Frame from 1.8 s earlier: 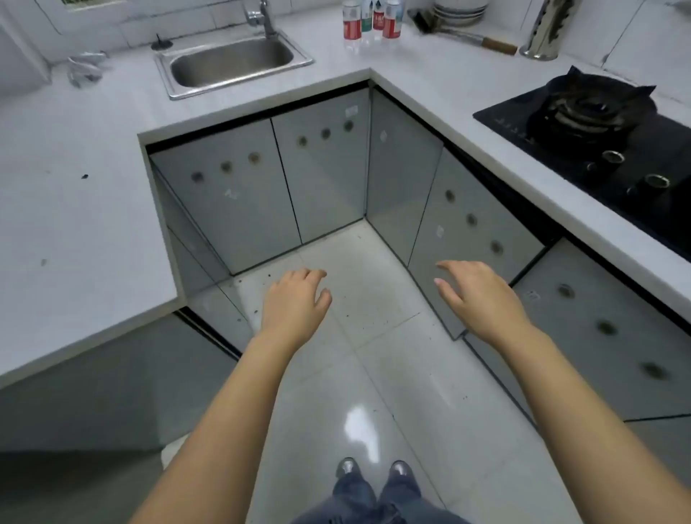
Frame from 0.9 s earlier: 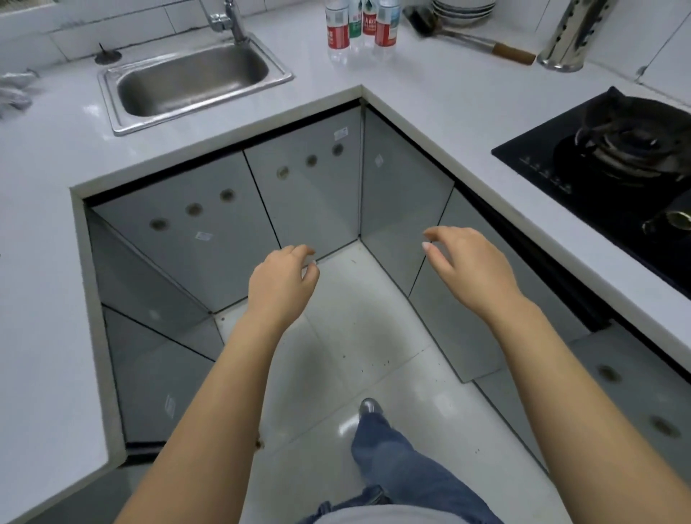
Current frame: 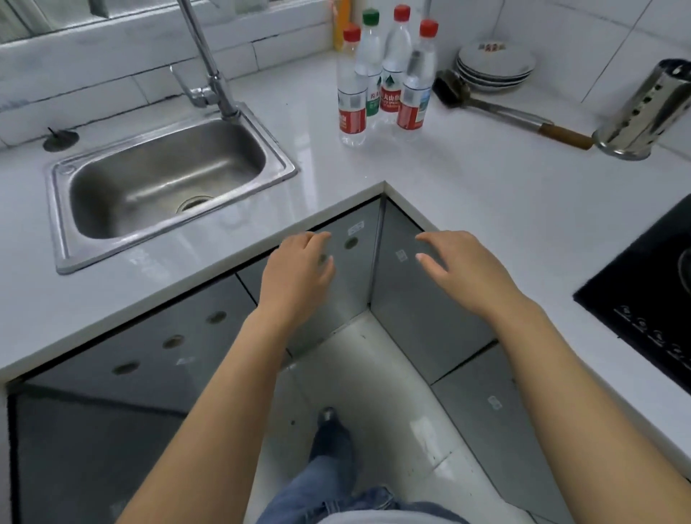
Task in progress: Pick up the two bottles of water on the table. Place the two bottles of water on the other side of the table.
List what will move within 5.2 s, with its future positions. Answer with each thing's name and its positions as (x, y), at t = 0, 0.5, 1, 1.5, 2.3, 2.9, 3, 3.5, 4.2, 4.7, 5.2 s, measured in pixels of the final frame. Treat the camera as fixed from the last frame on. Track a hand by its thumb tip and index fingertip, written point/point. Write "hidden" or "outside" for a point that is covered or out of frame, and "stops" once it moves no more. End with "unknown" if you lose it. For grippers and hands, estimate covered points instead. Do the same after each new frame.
red-capped water bottle: (352, 95) (352, 95) (352, 95) (352, 95) (350, 96) (353, 87) (358, 82) (406, 79) (548, 146) outside outside
red-capped water bottle: (417, 83) (417, 83) (417, 83) (417, 83) (419, 91) (425, 96) (431, 95) (490, 105) (622, 218) outside outside
left hand: (328, 254)/(325, 230) (329, 165)/(331, 146) (354, 126)/(350, 109) (348, 119)/(340, 108) (366, 109)/(347, 93) (370, 98)/(350, 87) (372, 94)/(354, 82) (407, 105)/(398, 80) (520, 185)/(528, 151) (653, 360)/outside outside
right hand: (421, 252)/(419, 233) (406, 160)/(408, 149) (422, 115)/(423, 109) (423, 104)/(429, 103) (405, 91)/(430, 76) (408, 95)/(431, 87) (412, 94)/(436, 88) (461, 102)/(495, 99) (574, 212)/(631, 212) outside outside

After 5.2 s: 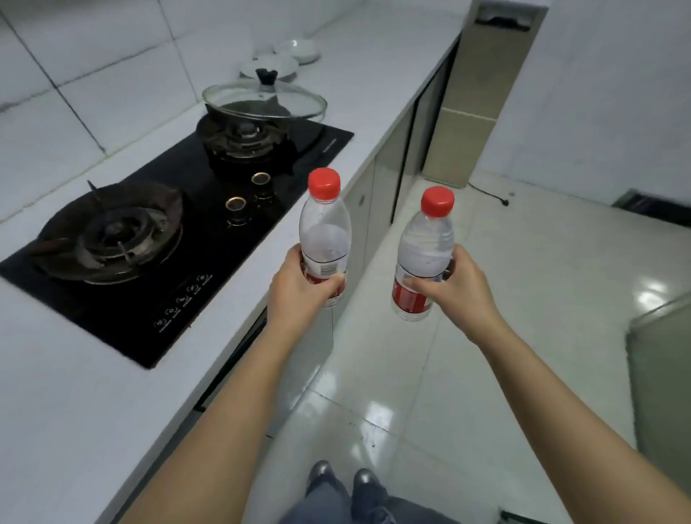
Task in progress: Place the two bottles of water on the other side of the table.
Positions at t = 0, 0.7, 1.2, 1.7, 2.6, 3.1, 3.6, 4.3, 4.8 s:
red-capped water bottle: (325, 237) (381, 189) (454, 118) (464, 79) (459, 14) outside outside outside outside
red-capped water bottle: (423, 255) (480, 227) (523, 149) (524, 100) (499, 33) (492, 14) (478, 5) outside outside
left hand: (346, 275)/(320, 252) (391, 230)/(380, 206) (456, 155)/(445, 136) (464, 113)/(455, 97) (461, 41)/(449, 33) (464, 19)/(450, 13) (448, 15)/(436, 7) (430, 16)/(415, 13) (425, 15)/(411, 12)
right hand: (404, 277)/(426, 253) (454, 246)/(481, 231) (505, 165)/(523, 155) (507, 117)/(522, 108) (488, 44)/(500, 40) (484, 24)/(488, 21) (472, 16)/(473, 12) (443, 8)/(448, 4) (436, 5)/(443, 1)

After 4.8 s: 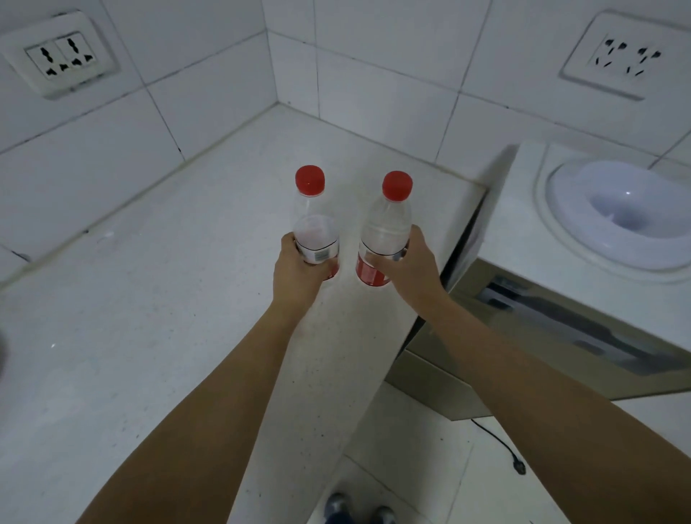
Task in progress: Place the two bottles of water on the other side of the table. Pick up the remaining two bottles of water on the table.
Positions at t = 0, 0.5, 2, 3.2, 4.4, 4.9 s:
red-capped water bottle: (315, 224) (330, 189) (347, 177) hidden hidden hidden
red-capped water bottle: (384, 230) (388, 203) (396, 194) hidden hidden hidden
left hand: (338, 257)/(304, 234) (346, 227)/(319, 202) (299, 254)/(292, 227) outside unknown
right hand: (365, 251)/(395, 222) (369, 225)/(397, 202) (393, 249)/(398, 238) outside unknown

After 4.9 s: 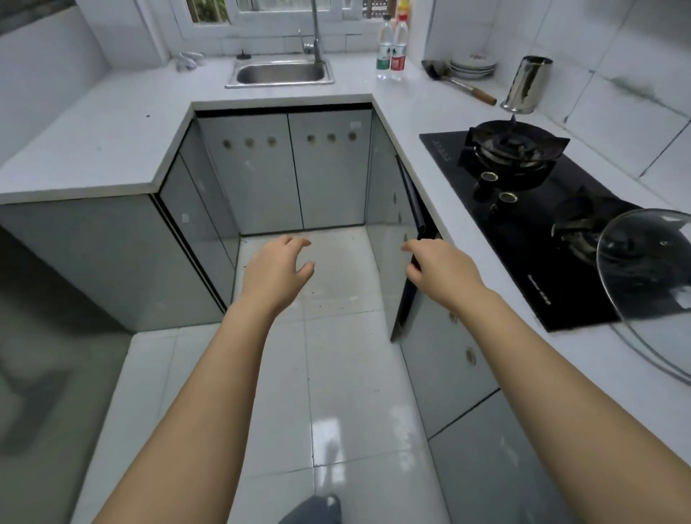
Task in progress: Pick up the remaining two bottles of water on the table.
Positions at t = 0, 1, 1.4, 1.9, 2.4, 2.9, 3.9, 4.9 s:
left hand: (310, 255)/(305, 236) (290, 149)/(290, 141) (310, 113)/(310, 106) (329, 85)/(330, 80) (344, 63)/(346, 57) (356, 58)/(358, 51) (383, 62)/(380, 52) (387, 58)/(381, 53)
right hand: (412, 255)/(404, 239) (351, 143)/(351, 137) (356, 110)/(356, 107) (369, 85)/(369, 84) (377, 67)/(380, 64) (387, 59)/(392, 57) (398, 58)/(409, 53) (399, 53)/(412, 49)

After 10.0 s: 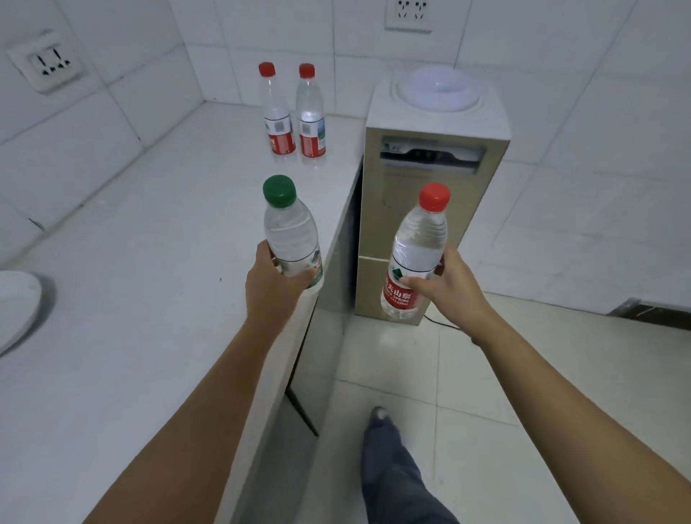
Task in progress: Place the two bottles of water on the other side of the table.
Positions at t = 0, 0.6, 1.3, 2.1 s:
green-capped water bottle: (293, 234) (286, 162) (277, 140) (271, 137)
red-capped water bottle: (416, 253) (371, 157) (324, 133) (307, 129)
left hand: (315, 266)/(285, 244) (309, 183)/(277, 171) (295, 156)/(268, 148) (287, 154)/(263, 145)
right hand: (400, 278)/(418, 246) (364, 172)/(367, 153) (316, 148)/(327, 131) (298, 146)/(313, 129)

